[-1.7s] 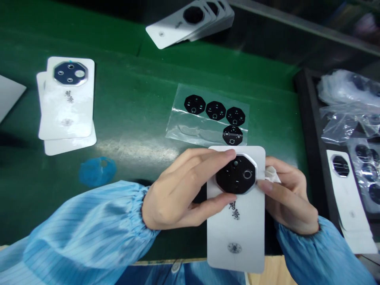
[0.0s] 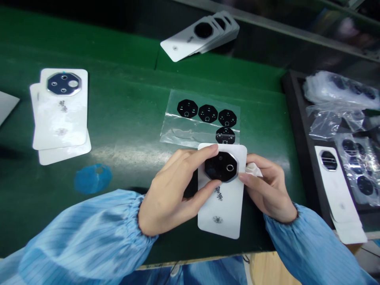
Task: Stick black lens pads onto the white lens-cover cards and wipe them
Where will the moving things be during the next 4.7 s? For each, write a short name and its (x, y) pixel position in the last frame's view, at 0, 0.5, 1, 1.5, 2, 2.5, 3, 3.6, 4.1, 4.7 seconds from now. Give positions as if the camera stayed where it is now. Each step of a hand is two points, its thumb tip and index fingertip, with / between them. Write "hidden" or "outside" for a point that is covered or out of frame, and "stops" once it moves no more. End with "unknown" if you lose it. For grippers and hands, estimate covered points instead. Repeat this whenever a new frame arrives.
white lens-cover card: (221, 191) (219, 190) (219, 187) (217, 196) (215, 196) (220, 196) (219, 199) (313, 187) (334, 189) (330, 189)
black octagonal lens pad: (221, 166) (218, 165) (220, 163) (219, 167) (220, 171) (224, 166) (222, 166) (317, 152) (334, 166) (331, 165)
small white wiping cloth: (254, 169) (250, 168) (250, 166) (248, 169) (247, 175) (252, 171) (248, 170) hidden hidden hidden
left hand: (215, 180)/(219, 146) (214, 177)/(218, 150) (216, 178)/(219, 147) (213, 167)/(208, 175) (213, 171)/(206, 179) (218, 178)/(213, 183) (210, 175)/(206, 188) (215, 175)/(213, 179) (218, 181)/(211, 180) (213, 170)/(209, 172)
right hand: (240, 174)/(236, 167) (237, 172)/(233, 166) (238, 168)/(232, 161) (237, 173)/(229, 164) (227, 177)/(228, 179) (232, 170)/(228, 167) (232, 170)/(227, 170) (341, 174)/(316, 177) (344, 179)/(346, 186) (330, 172)/(322, 157)

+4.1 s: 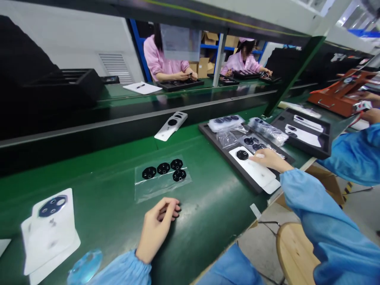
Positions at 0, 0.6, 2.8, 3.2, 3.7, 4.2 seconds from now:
left hand: (176, 202)/(177, 206) (171, 197)/(173, 201) (75, 212)/(36, 226) (76, 210)/(29, 229) (74, 209)/(33, 226) (61, 223)/(7, 221)
right hand: (248, 158)/(255, 160) (242, 159)/(237, 153) stops

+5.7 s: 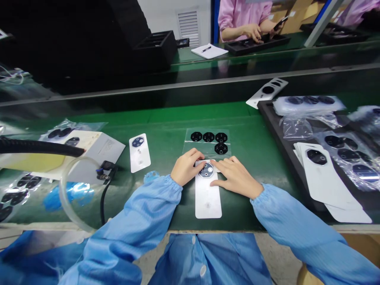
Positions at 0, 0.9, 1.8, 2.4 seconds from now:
blue protective film: (206, 169) (206, 170) (209, 169) (174, 184)
left hand: (204, 162)/(204, 161) (203, 162)/(205, 162) (202, 171)/(204, 175) (165, 181)/(167, 181)

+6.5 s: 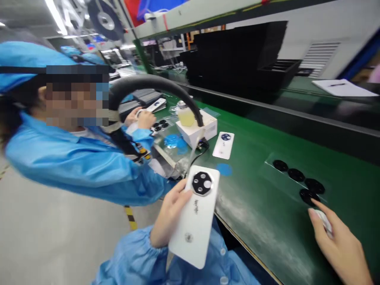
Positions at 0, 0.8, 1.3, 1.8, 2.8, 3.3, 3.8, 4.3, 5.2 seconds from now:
white lens-cover card: (195, 215) (289, 211) (290, 212) (288, 212) (287, 213) (288, 210) (285, 210) (286, 211) (288, 210)
small white wiping cloth: hidden (323, 211) (309, 208) (306, 209) (302, 206) (313, 211) (299, 207) (301, 207) (309, 209)
left hand: (196, 191)/(198, 183) (293, 199)/(291, 191) (293, 203)/(294, 194) (289, 201)/(292, 193) (289, 201)/(292, 194) (293, 197)/(289, 188) (291, 198)/(287, 189) (293, 199)/(288, 190) (294, 196)/(290, 188)

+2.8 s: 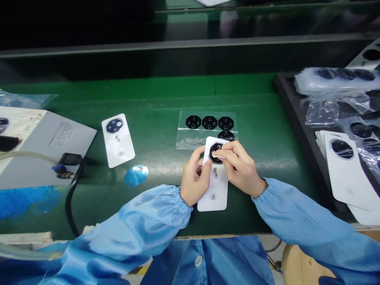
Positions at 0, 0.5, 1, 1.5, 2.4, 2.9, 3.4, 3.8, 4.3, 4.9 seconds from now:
white lens-cover card: (214, 174) (214, 172) (212, 172) (213, 173) (214, 171) (212, 143) (217, 169) (215, 176) stops
small white wiping cloth: (222, 158) (230, 159) (221, 160) (222, 160) (227, 158) (230, 156) (233, 155) (238, 156) (224, 161) (238, 159)
left hand: (211, 160)/(212, 149) (211, 156)/(207, 145) (211, 157)/(207, 146) (213, 158)/(209, 146) (212, 155)/(209, 143) (219, 158)/(212, 136) (211, 157)/(212, 143) (211, 156)/(212, 148) (211, 159)/(213, 147) (209, 154)/(210, 144)

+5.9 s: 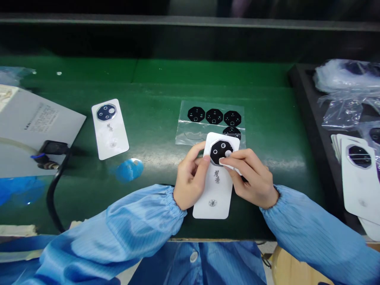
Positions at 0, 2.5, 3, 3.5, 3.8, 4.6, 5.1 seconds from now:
small white wiping cloth: (232, 167) hidden (255, 157) (233, 163) (228, 162) (228, 158) (245, 150)
left hand: (212, 156)/(213, 144) (207, 147)/(212, 137) (212, 155)/(212, 141) stops

